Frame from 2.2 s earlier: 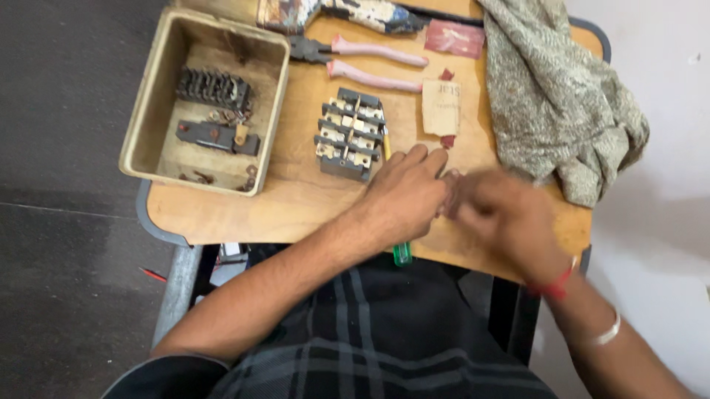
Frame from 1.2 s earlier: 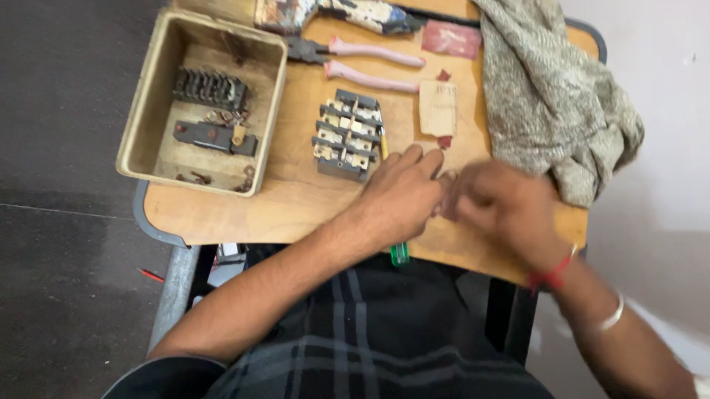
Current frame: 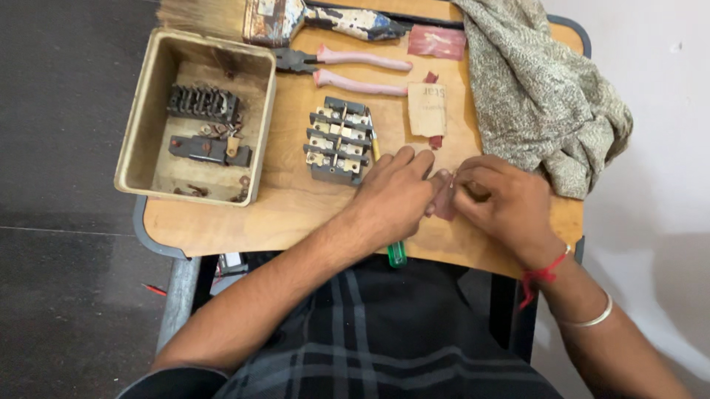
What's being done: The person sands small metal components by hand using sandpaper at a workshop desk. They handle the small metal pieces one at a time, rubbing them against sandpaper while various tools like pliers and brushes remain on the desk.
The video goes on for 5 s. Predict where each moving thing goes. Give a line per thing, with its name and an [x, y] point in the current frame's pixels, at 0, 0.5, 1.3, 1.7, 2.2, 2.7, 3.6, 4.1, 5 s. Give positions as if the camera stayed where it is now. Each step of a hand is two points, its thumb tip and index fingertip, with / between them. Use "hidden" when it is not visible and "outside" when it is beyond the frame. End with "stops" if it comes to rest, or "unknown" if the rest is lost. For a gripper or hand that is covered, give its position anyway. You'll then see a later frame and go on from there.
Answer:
small brass contact piece: [453, 185] [459, 186] [487, 194] [516, 176] [435, 209] [434, 206] [443, 190] [450, 192] [516, 206]
left hand: [425, 205]/[444, 175] [428, 206]/[443, 176] [428, 207]/[444, 178] [427, 209]/[439, 182] [427, 200]/[438, 184] [424, 204]/[440, 181] [424, 209]/[442, 179] [417, 207]/[432, 182] [418, 207]/[437, 178]
right hand: [456, 188]/[460, 184] [460, 188]/[465, 183] [494, 195]/[490, 192] [536, 178]/[513, 180] [447, 205]/[450, 201] [442, 215]/[442, 204] [440, 200]/[453, 181] [459, 200]/[466, 183] [541, 210]/[501, 205]

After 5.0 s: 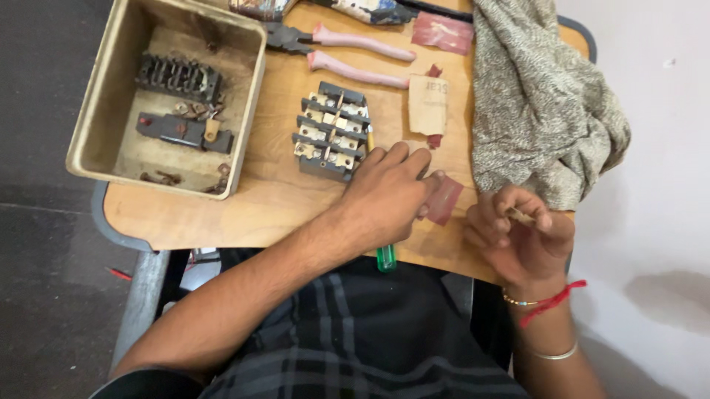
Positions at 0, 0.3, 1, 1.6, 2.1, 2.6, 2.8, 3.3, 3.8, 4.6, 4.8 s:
small brass contact piece: [520, 216] [489, 230] [445, 193] [437, 199] [436, 205] hidden hidden hidden hidden hidden hidden
left hand: [414, 209]/[437, 179] [414, 210]/[435, 176] [412, 210]/[433, 183] [422, 216]/[430, 186] [416, 213]/[427, 194] [419, 203]/[435, 185] [415, 206]/[432, 185] [420, 209]/[430, 185] [419, 211]/[427, 187] [421, 206]/[429, 186] [419, 205]/[427, 196]
right hand: [547, 223]/[504, 213] [504, 245]/[486, 215] [442, 206]/[455, 186] [438, 208]/[447, 201] [437, 217]/[440, 206] [439, 219]/[440, 214] [438, 219]/[438, 215] [448, 199]/[448, 196] [447, 197]/[448, 190] [443, 224]/[434, 219] [455, 222]/[456, 216]

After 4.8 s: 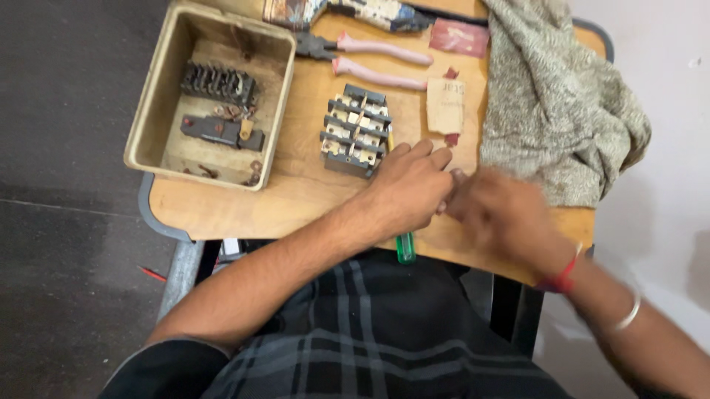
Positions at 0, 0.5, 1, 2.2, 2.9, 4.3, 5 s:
right hand: [471, 220]/[471, 214] [457, 225]/[452, 218] [461, 220]/[456, 213] [458, 223]/[455, 216] [469, 199]/[465, 186] [461, 228]/[464, 214] [468, 207]/[471, 188]

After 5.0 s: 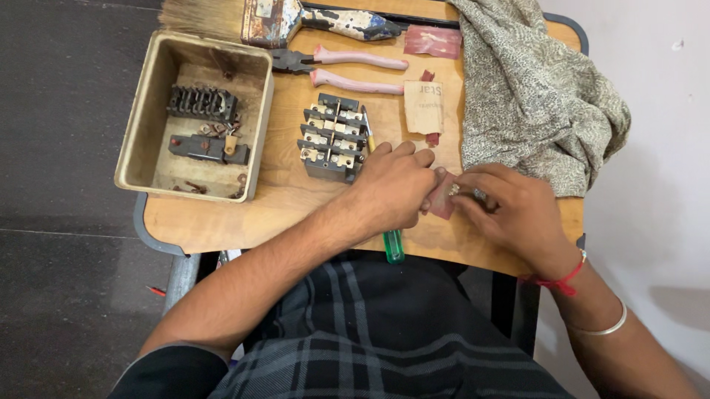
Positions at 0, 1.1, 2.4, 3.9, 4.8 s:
right hand: [455, 201]/[456, 182] [474, 185]/[481, 158] [460, 215]/[454, 207] [453, 224]/[450, 216] [456, 210]/[454, 203]

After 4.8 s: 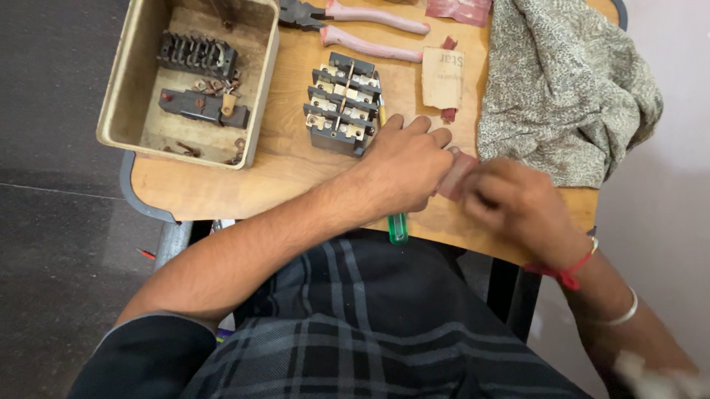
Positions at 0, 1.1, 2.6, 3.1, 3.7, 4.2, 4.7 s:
small brass contact piece: hidden [461, 194] hidden hidden [425, 182] hidden hidden
small red sandpaper piece: [457, 176] [457, 176] [457, 176] [457, 176] [467, 175] [478, 171] [483, 119]
left hand: [417, 186]/[438, 164] [416, 183]/[438, 164] [459, 181]/[450, 185] [437, 215]/[433, 204] [431, 163]/[417, 178] [460, 185]/[454, 182] [463, 143]/[463, 138]
right hand: [469, 194]/[468, 186] [471, 204]/[467, 188] [512, 161]/[505, 152] [498, 181]/[513, 158] [465, 192]/[467, 140] [486, 183]/[490, 174] [535, 136]/[565, 44]

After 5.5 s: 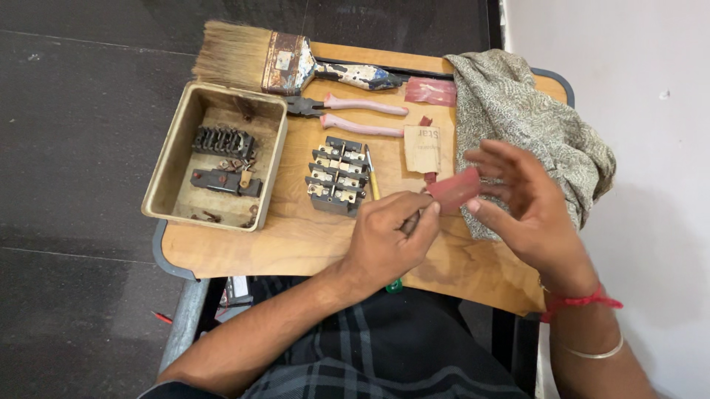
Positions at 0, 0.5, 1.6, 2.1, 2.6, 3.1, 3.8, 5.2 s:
small brass contact piece: hidden [404, 228] [452, 204] [457, 206] hidden hidden hidden hidden
small red sandpaper piece: [454, 190] [448, 234] stops
grey-green patterned cloth: [527, 133] [527, 133] [531, 150] [547, 175] [508, 147] [504, 150] stops
left hand: [433, 208]/[434, 202] [366, 172]/[433, 174] [416, 147]/[472, 141] [417, 153]/[478, 136] [401, 144]/[463, 135] [487, 202]/[487, 174] [483, 197]/[486, 180] [457, 212]/[460, 194]
right hand: [472, 206]/[483, 144] [475, 211]/[479, 177] [543, 236]/[556, 201] [577, 252]/[584, 238] [483, 225]/[459, 194] [509, 191]/[499, 183] [509, 200]/[503, 196] [479, 203]/[466, 194]

